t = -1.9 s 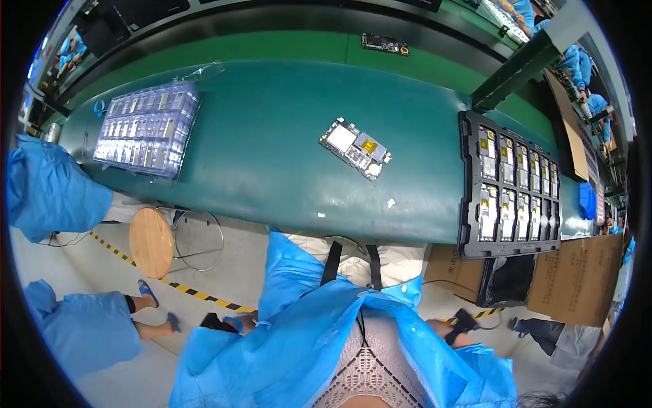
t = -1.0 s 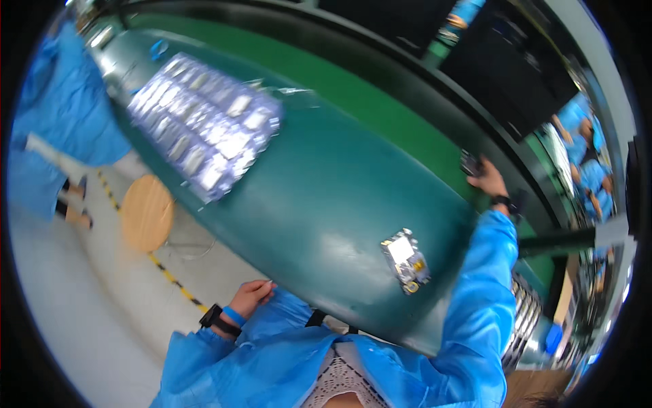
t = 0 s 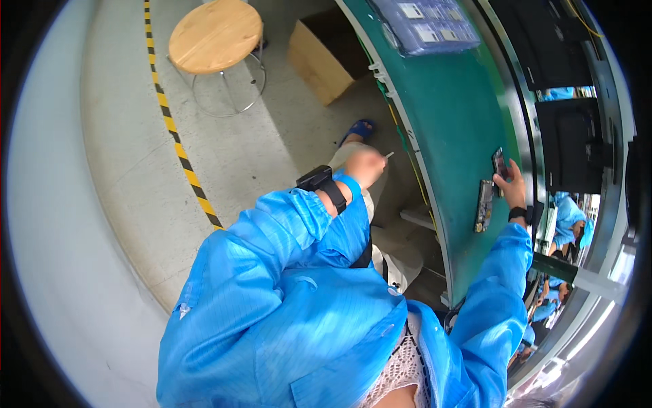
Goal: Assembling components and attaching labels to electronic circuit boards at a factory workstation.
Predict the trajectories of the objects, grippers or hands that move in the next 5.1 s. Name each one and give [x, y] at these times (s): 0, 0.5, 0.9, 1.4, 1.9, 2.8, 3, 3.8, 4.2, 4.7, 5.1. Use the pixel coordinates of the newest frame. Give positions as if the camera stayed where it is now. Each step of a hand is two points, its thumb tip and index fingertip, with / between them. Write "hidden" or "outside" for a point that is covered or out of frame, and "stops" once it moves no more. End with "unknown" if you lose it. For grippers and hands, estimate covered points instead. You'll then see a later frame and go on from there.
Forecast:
small metal shield cover with cutout: [388, 156] [409, 208] [408, 211] [402, 212] [402, 210] hidden hidden hidden [387, 49] [238, 240] [238, 218]
left hand: [384, 162]/[383, 166] [405, 212]/[402, 211] [403, 215]/[403, 213] [400, 216]/[395, 220] [398, 211]/[398, 213] [397, 29]/[396, 21] [401, 44]/[396, 33] unknown
right hand: [494, 177]/[510, 159] [409, 239]/[419, 227] [416, 230]/[418, 220] [416, 228]/[418, 218] [414, 228]/[416, 218] [473, 186]/[470, 177] [475, 198]/[473, 191] [490, 282]/[486, 279] [454, 280]/[448, 275] [406, 316]/[398, 312] [409, 315]/[402, 312]

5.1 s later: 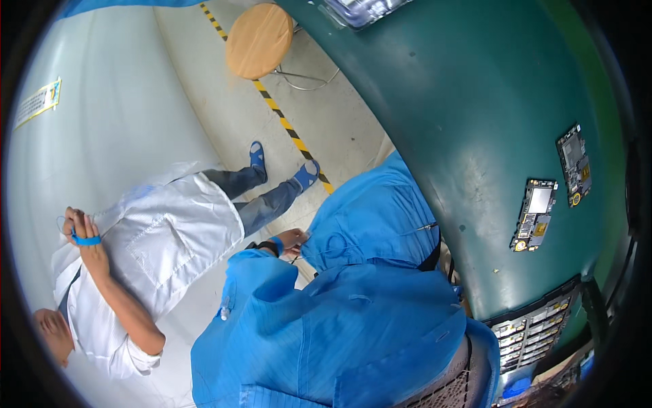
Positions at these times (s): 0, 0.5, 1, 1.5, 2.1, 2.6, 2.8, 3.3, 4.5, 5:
small metal shield cover with cutout: [306, 187] [298, 164] [288, 136] [500, 227] [582, 196] [349, 251] [352, 228] [360, 157] hidden hidden
left hand: [308, 236]/[307, 239] [275, 262]/[270, 262] [281, 144]/[275, 144] [482, 225]/[483, 230] [576, 207]/[571, 190] [340, 256]/[339, 246] [345, 203]/[341, 199] [353, 157]/[360, 148] [441, 191]/[450, 188] [442, 195]/[448, 193]
right hand: [436, 306]/[434, 300] [435, 291]/[435, 285] [414, 292]/[414, 286] [433, 349]/[438, 338] [531, 306]/[524, 292] [590, 279]/[589, 244] [562, 305]/[550, 308] [427, 313]/[427, 302] [433, 232]/[423, 231] [423, 218]/[409, 221]

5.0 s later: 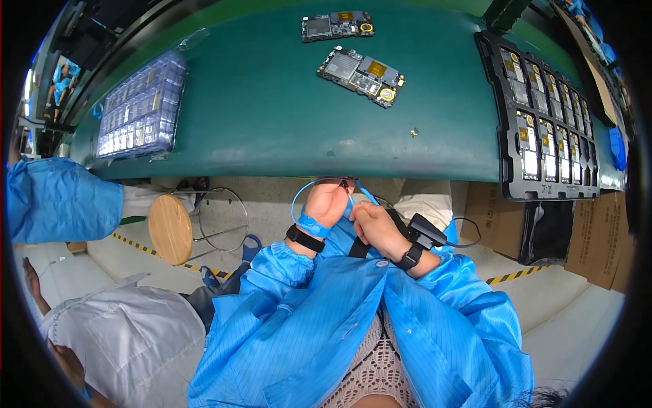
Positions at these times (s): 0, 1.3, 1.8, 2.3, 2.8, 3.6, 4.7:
small metal shield cover with cutout: hidden [250, 18] [266, 23] [328, 21] [409, 70] [391, 117] [389, 124]
left hand: [339, 175]/[340, 168] [230, 35]/[225, 35] [256, 36]/[268, 31] [308, 27]/[301, 21] [408, 106]/[411, 106] [385, 129]/[380, 121] [375, 121]/[375, 117]
right hand: [354, 206]/[351, 221] [270, 194]/[265, 167] [281, 172]/[283, 167] [306, 157]/[314, 178] [327, 184]/[320, 194] [396, 122]/[386, 127] [393, 141]/[400, 114]

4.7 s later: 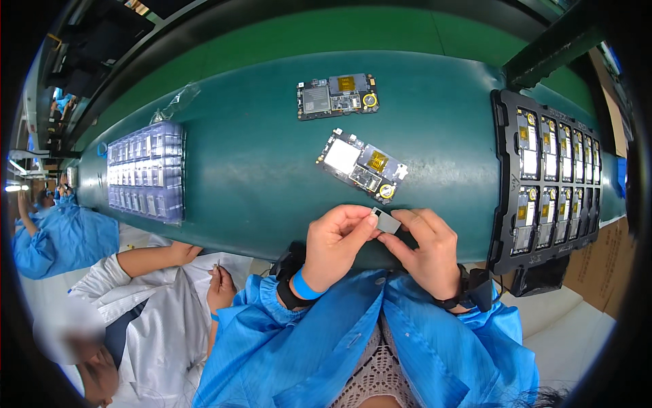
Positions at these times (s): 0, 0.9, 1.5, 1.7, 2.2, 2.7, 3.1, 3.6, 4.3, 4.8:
circuit board with metal shield and yellow label: [363, 165] [372, 195] [371, 208] [372, 208] [368, 211] [363, 212] [374, 212] stops
small metal shield cover with cutout: [385, 221] [402, 208] [399, 204] [400, 204] [390, 201] [387, 201] [388, 204] [371, 204] stops
left hand: [372, 219]/[373, 211] [355, 186]/[345, 151] [362, 238]/[343, 185] [362, 237]/[338, 182] [348, 238]/[328, 182] [349, 238]/[321, 182] [362, 237]/[332, 182] [364, 239]/[343, 206] [363, 242]/[344, 207] [364, 243]/[361, 209]
right hand: [388, 238]/[397, 214] [401, 228]/[409, 210] [409, 216]/[415, 197] [410, 218]/[417, 200] [394, 216]/[402, 196] [392, 215]/[399, 196] [396, 219]/[401, 199] [385, 217]/[383, 198] stops

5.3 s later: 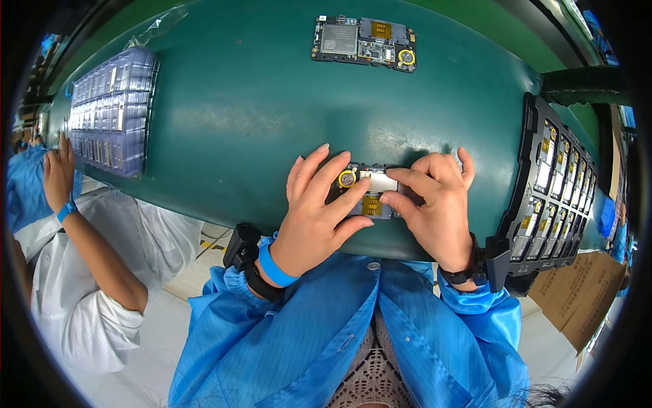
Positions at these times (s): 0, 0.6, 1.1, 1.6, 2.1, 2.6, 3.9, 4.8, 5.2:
circuit board with metal shield and yellow label: [377, 192] [379, 190] [378, 191] [374, 190] [380, 191] [383, 190] [377, 201] [377, 200] [381, 205]
left hand: [362, 225]/[368, 184] [362, 225]/[363, 184] [361, 225]/[362, 181] [364, 222]/[347, 156] [370, 223]/[350, 156] unknown
right hand: [395, 197]/[396, 176] [400, 195]/[405, 175] [397, 190]/[403, 172] [386, 189]/[392, 173] [388, 190]/[395, 174] [388, 193]/[397, 175] [394, 194]/[393, 171] [398, 203]/[399, 182] [397, 203]/[404, 190]

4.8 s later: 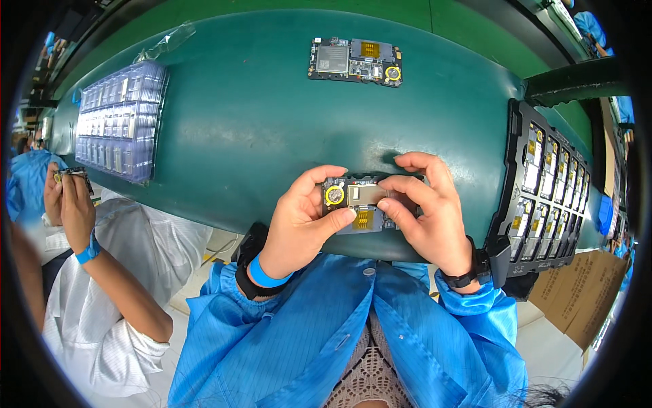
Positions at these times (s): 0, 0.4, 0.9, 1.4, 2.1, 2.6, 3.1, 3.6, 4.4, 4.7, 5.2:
circuit board with metal shield and yellow label: [369, 204] [373, 209] [374, 201] [374, 202] [369, 207] [368, 206] [390, 160] [356, 140] [372, 196] [380, 199] [382, 202]
small metal shield cover with cutout: [368, 195] [371, 199] [367, 195] [367, 198] [370, 202] [386, 193] [400, 184] [414, 175] [386, 189] stops
left hand: [353, 211]/[345, 169] [361, 219]/[350, 173] [360, 219]/[352, 169] [362, 221]/[353, 170] [363, 226]/[353, 166] [365, 229]/[358, 173] [356, 208]/[358, 192] [331, 169]/[311, 136] [358, 205]/[351, 161] [365, 210]/[359, 167] [370, 212]/[364, 168]
right hand: [389, 207]/[389, 187] [389, 207]/[394, 194] [381, 211]/[379, 198] [380, 216]/[376, 202] [377, 215]/[377, 196] [379, 216]/[381, 205] [400, 184]/[398, 166] [419, 183]/[407, 158] [404, 189]/[404, 173] [399, 193]/[403, 180] [401, 191]/[404, 180]

